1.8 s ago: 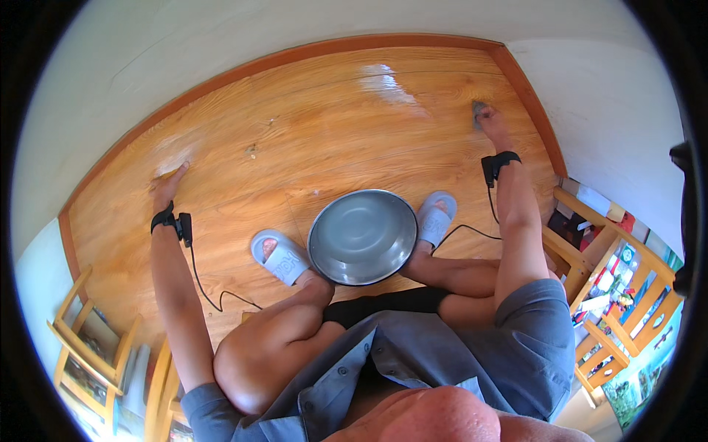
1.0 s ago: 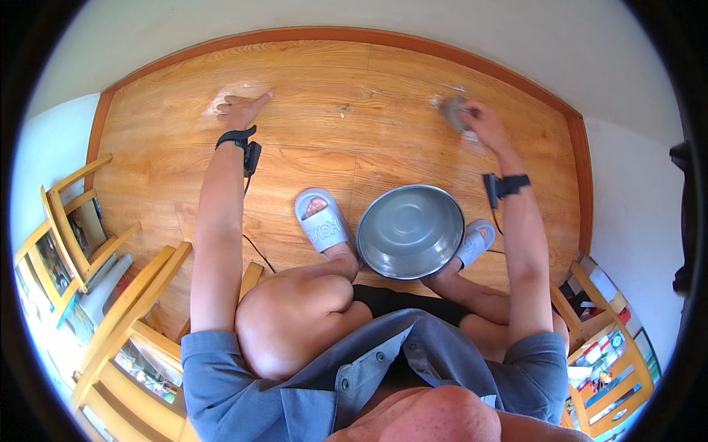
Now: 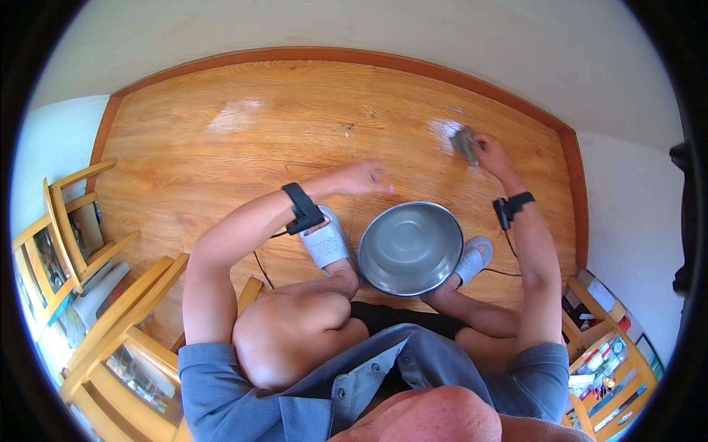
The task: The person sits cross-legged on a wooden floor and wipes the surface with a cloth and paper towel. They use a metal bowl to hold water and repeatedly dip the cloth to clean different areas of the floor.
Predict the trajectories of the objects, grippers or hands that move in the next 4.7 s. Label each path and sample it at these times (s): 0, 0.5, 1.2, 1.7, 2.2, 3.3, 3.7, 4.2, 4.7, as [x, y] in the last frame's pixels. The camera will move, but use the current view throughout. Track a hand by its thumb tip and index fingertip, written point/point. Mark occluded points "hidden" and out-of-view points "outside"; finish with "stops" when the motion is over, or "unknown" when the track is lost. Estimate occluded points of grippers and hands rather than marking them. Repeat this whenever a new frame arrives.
round metal bowl: [410, 249] [410, 248] [353, 188] [271, 165] [248, 168] stops
small gray cloth: [465, 144] [532, 187] [550, 230] [543, 168] [450, 115] [406, 64] [349, 57] [386, 64] [355, 59]
left hand: [390, 192]/[382, 171] [387, 229]/[392, 219] [302, 188]/[311, 179] [234, 187]/[239, 177] [218, 193]/[222, 183] [229, 105]/[231, 97] [239, 137]/[243, 130] [237, 134]/[239, 131] [231, 136]/[235, 130]
right hand: [474, 146]/[473, 140] [541, 190]/[539, 183] [546, 229]/[543, 223] [555, 172]/[555, 162] [464, 117]/[462, 112] [411, 62]/[417, 60] [351, 51]/[357, 54] [388, 57]/[392, 58] [365, 56]/[365, 58]

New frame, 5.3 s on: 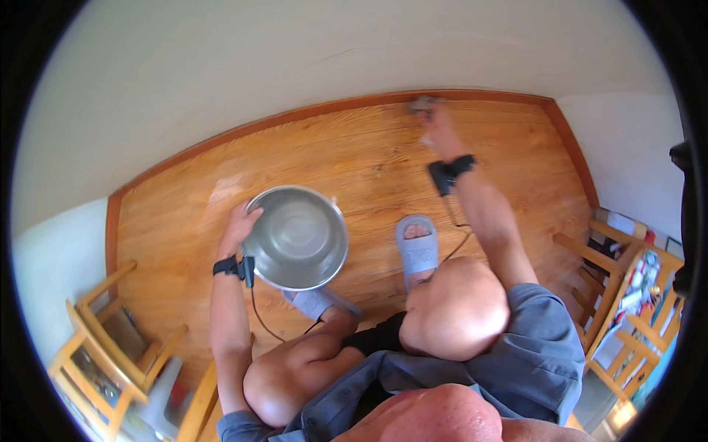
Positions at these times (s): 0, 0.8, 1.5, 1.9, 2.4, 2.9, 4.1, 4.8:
round metal bowl: [294, 238] [294, 235] [318, 248] stops
small gray cloth: [423, 106] [452, 131] [354, 171] [326, 179] [284, 188] [176, 196] [252, 212] [224, 180]
left hand: [261, 210]/[259, 206] [262, 209]/[262, 204] [293, 213]/[288, 199] [323, 185]/[318, 169] [285, 192]/[288, 183] [178, 194]/[178, 191] [250, 215]/[254, 210] [221, 184]/[222, 182]
right hand: [426, 103]/[425, 102] [450, 139]/[450, 134] [364, 167]/[363, 162] [334, 179]/[330, 171] [358, 177]/[347, 171] [368, 133]/[357, 125] [360, 226]/[363, 217] [383, 204]/[381, 197]

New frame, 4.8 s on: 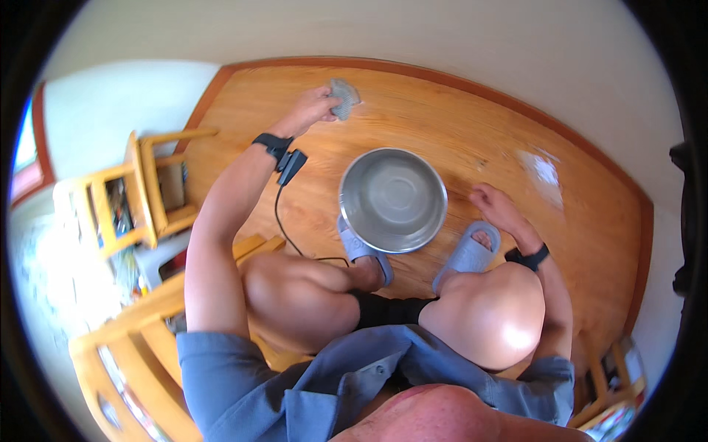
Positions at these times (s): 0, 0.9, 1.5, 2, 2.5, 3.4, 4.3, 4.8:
round metal bowl: [393, 200] [399, 202] [372, 147] [329, 140] [315, 131] [312, 129] [306, 123] [314, 123]
small gray cloth: [344, 98] [281, 93] [261, 112] [247, 92] [240, 65] [285, 56] [284, 56] [346, 57]
left hand: [340, 100]/[341, 99] [277, 96]/[279, 95] [257, 113]/[260, 112] [247, 91]/[249, 92] [241, 65]/[241, 63] [296, 56]/[295, 51] [300, 60]/[305, 57] [343, 61]/[342, 62]
right hand: [473, 198]/[473, 191] [446, 194]/[452, 191] [431, 144]/[431, 149] [387, 133]/[391, 139] [372, 130]/[376, 137] [370, 128]/[374, 135] [365, 129]/[374, 133] [359, 141]/[372, 141]

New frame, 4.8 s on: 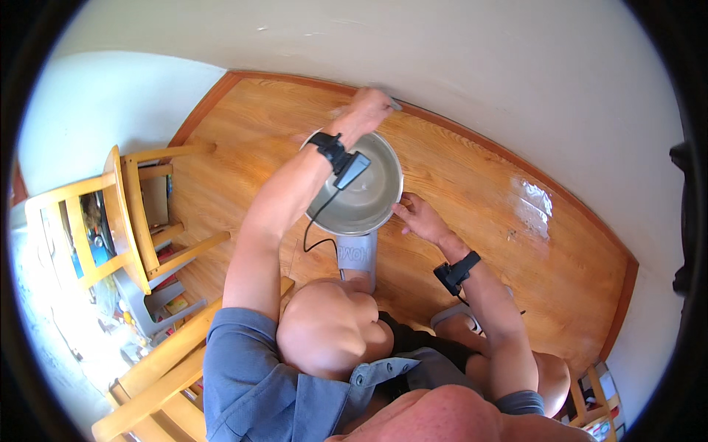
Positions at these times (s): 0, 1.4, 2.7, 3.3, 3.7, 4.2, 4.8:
small gray cloth: [387, 102] [401, 101] [527, 160] [481, 137] [539, 173] [479, 141] [456, 130]
left hand: [382, 105]/[382, 106] [417, 106]/[419, 105] [534, 166]/[530, 157] [484, 140]/[481, 136] [540, 173]/[539, 170] [477, 138]/[478, 133] [454, 123]/[458, 122]
right hand: [394, 204]/[400, 199] [527, 260]/[525, 248] [514, 252]/[510, 241] [513, 256]/[511, 244] stops

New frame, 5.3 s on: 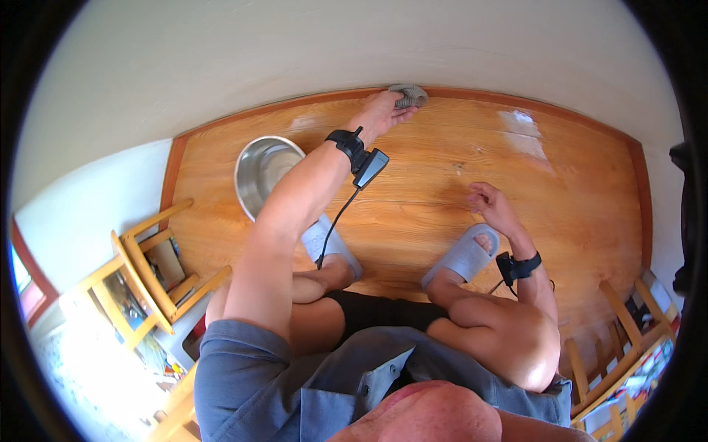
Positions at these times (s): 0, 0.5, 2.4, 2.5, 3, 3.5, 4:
small gray cloth: [408, 96] [308, 112] [210, 129] [212, 128] [245, 117] [326, 103] [437, 100]
left hand: [400, 94]/[404, 96] [303, 113]/[306, 116] [210, 131]/[214, 128] [213, 130]/[217, 128] [263, 120]/[265, 121] [312, 119]/[311, 120] [438, 113]/[428, 102]
right hand: [475, 198]/[470, 188] [487, 190]/[484, 180] [332, 170]/[340, 156] [331, 170]/[339, 157] [386, 181]/[386, 172] [483, 206]/[481, 197] [475, 214]/[470, 205]

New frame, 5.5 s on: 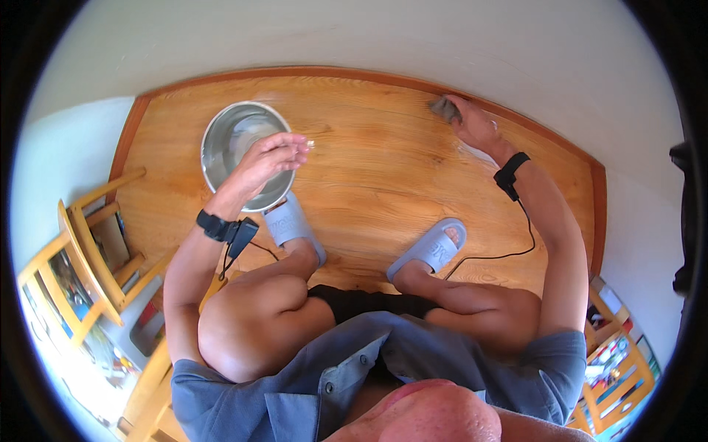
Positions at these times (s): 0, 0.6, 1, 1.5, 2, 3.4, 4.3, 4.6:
round metal bowl: [247, 155] [247, 155] [247, 155] [247, 155] [258, 157] [358, 221] [366, 221] [366, 221]
small gray cloth: [445, 108] [388, 105] [446, 109] [332, 115] [411, 143] [505, 164] [420, 152] [368, 132]
left hand: [292, 147]/[304, 141] [278, 140]/[288, 133] [301, 135]/[311, 129] [230, 123]/[233, 112] [221, 151]/[226, 140] [314, 201]/[320, 196] [317, 122]/[319, 129] [314, 104]/[322, 112]
right hand: [456, 119]/[451, 94] [397, 107]/[395, 95] [444, 109]/[452, 107] [338, 119]/[338, 108] [429, 142]/[427, 140] [511, 163]/[517, 152] [425, 144]/[429, 142] [373, 127]/[374, 124]

